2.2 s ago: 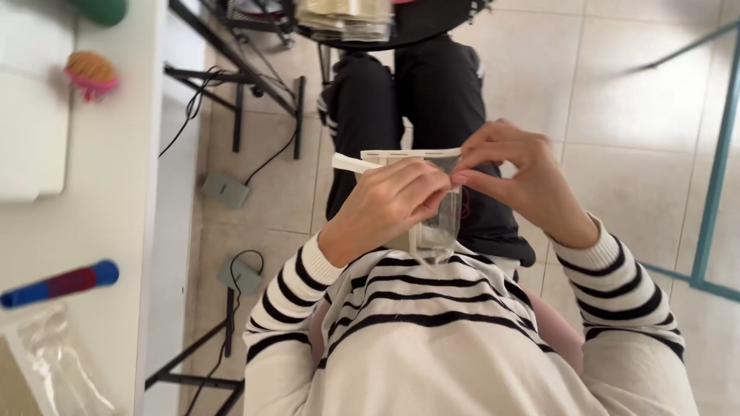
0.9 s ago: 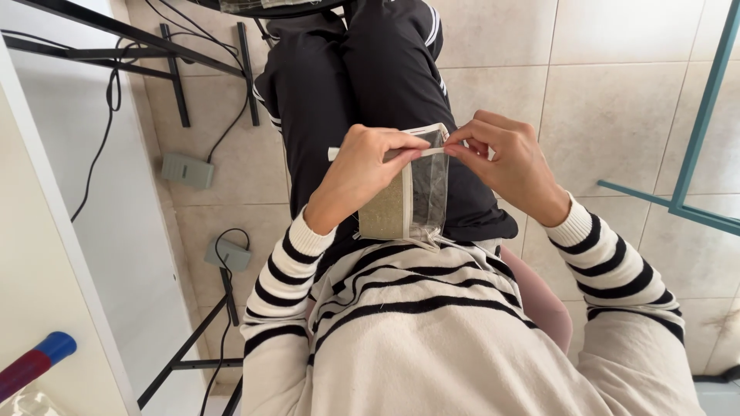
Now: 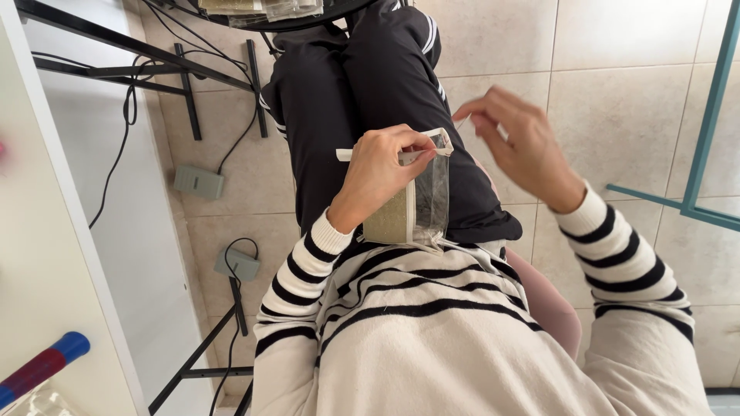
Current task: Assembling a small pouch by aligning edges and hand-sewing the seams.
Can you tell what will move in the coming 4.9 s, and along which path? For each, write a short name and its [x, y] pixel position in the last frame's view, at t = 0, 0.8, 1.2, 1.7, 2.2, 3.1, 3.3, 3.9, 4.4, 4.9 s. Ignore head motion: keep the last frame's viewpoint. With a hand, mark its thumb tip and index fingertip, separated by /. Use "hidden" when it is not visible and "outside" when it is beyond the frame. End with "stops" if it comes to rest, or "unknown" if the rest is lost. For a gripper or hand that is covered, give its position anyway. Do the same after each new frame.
gold glitter and clear vinyl pouch: [409, 196] [409, 198] [409, 200] [410, 198] [413, 198] [414, 201] [414, 202] [411, 211] [390, 224] [393, 223]
left hand: [435, 153]/[434, 151] [433, 161]/[435, 156] [433, 160]/[436, 156] [435, 150]/[438, 144] [436, 155]/[438, 152] [441, 161]/[443, 161] [439, 164]/[440, 164] [424, 173]/[424, 170] [390, 183]/[392, 183] [395, 183]/[396, 173]
right hand: [473, 120]/[458, 118] [448, 139]/[444, 138] [442, 156]/[439, 157] [443, 147]/[447, 143] [453, 135]/[451, 132] [444, 144]/[442, 149] [444, 150]/[444, 155] [439, 175]/[443, 170] [413, 307]/[417, 310] [402, 173]/[405, 166]

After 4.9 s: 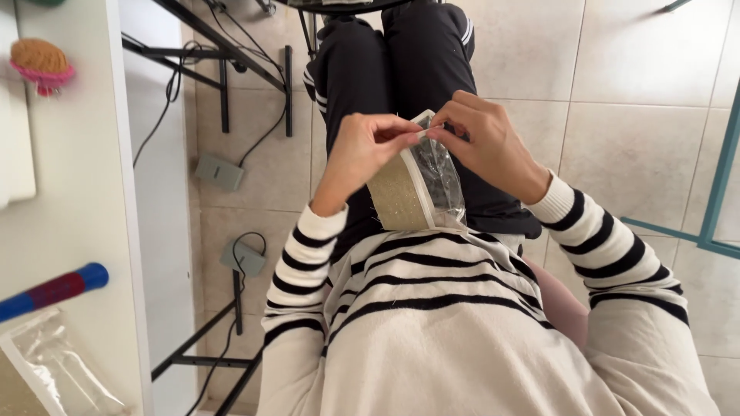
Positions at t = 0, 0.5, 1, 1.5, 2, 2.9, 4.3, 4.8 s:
gold glitter and clear vinyl pouch: [416, 180] [416, 182] [422, 183] [426, 184] [426, 184] [433, 185] [424, 186] [427, 185]
left hand: [423, 139]/[424, 131] [414, 137]/[417, 133] [422, 143]/[422, 139] [432, 146]/[430, 143] [437, 137]/[436, 136] [449, 149]/[447, 145] [426, 145]/[426, 139] [428, 144]/[427, 147]
right hand: [429, 133]/[433, 126] [434, 134]/[435, 132] [468, 123]/[463, 115] [458, 129]/[454, 136] [449, 128]/[448, 137] [444, 140]/[450, 145] [445, 140]/[445, 131] [444, 119]/[440, 116]

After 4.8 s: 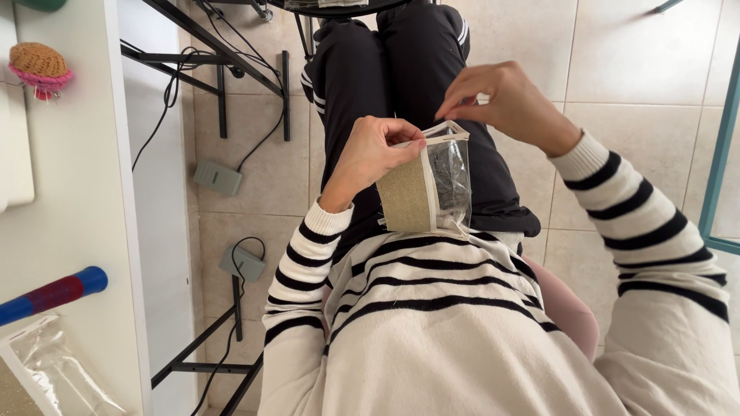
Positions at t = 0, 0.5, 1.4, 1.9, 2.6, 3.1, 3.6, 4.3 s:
left hand: [426, 143]/[425, 146] [428, 144]/[432, 144] [430, 150]/[432, 143] [420, 136]/[419, 133] [407, 139]/[408, 134] [403, 142]/[407, 140] [407, 151]/[413, 146] [403, 156]/[404, 155]
right hand: [442, 118]/[438, 115] [436, 135]/[431, 133] [445, 122]/[440, 114] [419, 155]/[414, 152] [417, 122]/[417, 127] [426, 132]/[423, 139] [429, 141]/[426, 146] [434, 145]/[424, 152]

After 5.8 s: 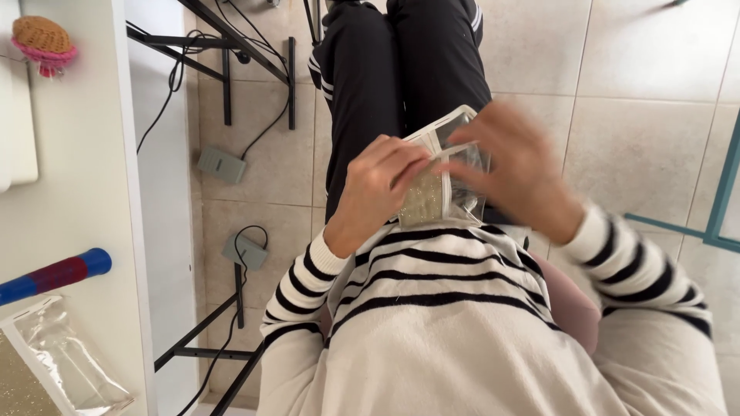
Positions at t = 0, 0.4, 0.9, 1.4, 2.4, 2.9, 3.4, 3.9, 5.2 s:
left hand: [427, 159]/[431, 159] [428, 177]/[435, 173] [420, 169]/[426, 165] [408, 162]/[411, 157] [419, 170]/[424, 168] [427, 173]/[428, 174] [425, 168]/[429, 170] stops
right hand: [435, 163]/[449, 143] [428, 169]/[426, 162] [432, 154]/[435, 147] [433, 157]/[433, 151] [436, 151]/[432, 155] [434, 158]/[430, 161] [436, 165]/[433, 166] [441, 157]/[441, 159] [446, 155]/[443, 158]

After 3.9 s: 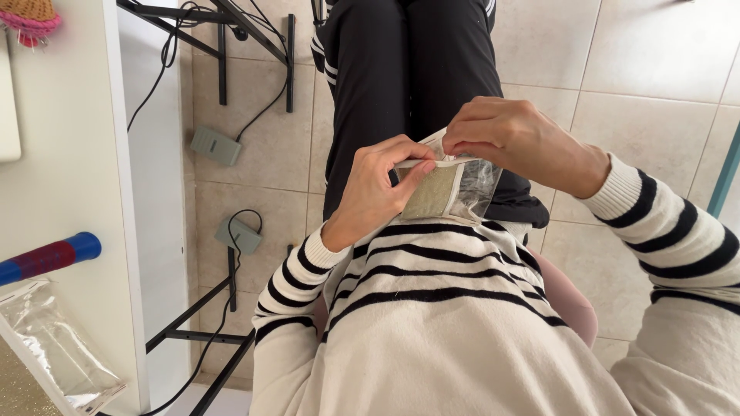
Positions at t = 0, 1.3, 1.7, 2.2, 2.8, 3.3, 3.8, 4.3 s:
gold glitter and clear vinyl pouch: [445, 183] [446, 182] [448, 183] [432, 168] stops
left hand: [432, 162]/[439, 164] [435, 163]/[441, 164] [437, 159]/[442, 160] [413, 145]/[413, 150] [404, 147]/[408, 146] [395, 150]/[397, 141] [394, 142]/[393, 141] [394, 141]/[395, 142]
right hand: [449, 149]/[448, 152] [454, 147]/[451, 151] [449, 156]/[445, 157] [423, 179]/[420, 178] [420, 148]/[425, 145] [408, 138]/[415, 139] [414, 138]/[408, 143] [426, 129]/[417, 138]

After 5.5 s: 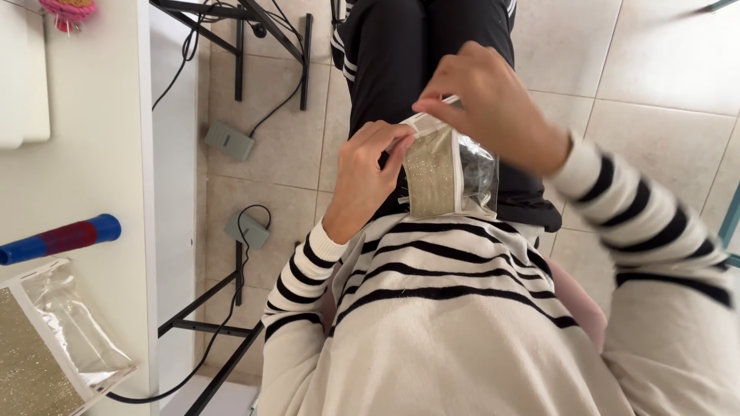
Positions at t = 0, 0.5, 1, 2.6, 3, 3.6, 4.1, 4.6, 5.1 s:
gold glitter and clear vinyl pouch: [446, 165] [450, 163] [442, 156] outside outside [416, 86] [416, 86] [418, 94] [415, 95]
small dark thread snips: hidden hidden hidden hidden hidden [479, 126] [410, 157] [404, 155] [403, 160]
left hand: [409, 138]/[414, 139] [411, 139]/[416, 138] [397, 128]/[402, 131] outside [418, 2]/outside [345, 136]/[351, 120] [389, 160]/[380, 166] [390, 163]/[386, 169] [386, 168]/[385, 173]
right hand: [412, 107]/[423, 104] [397, 98]/[402, 106] [433, 114]/[417, 78] unknown

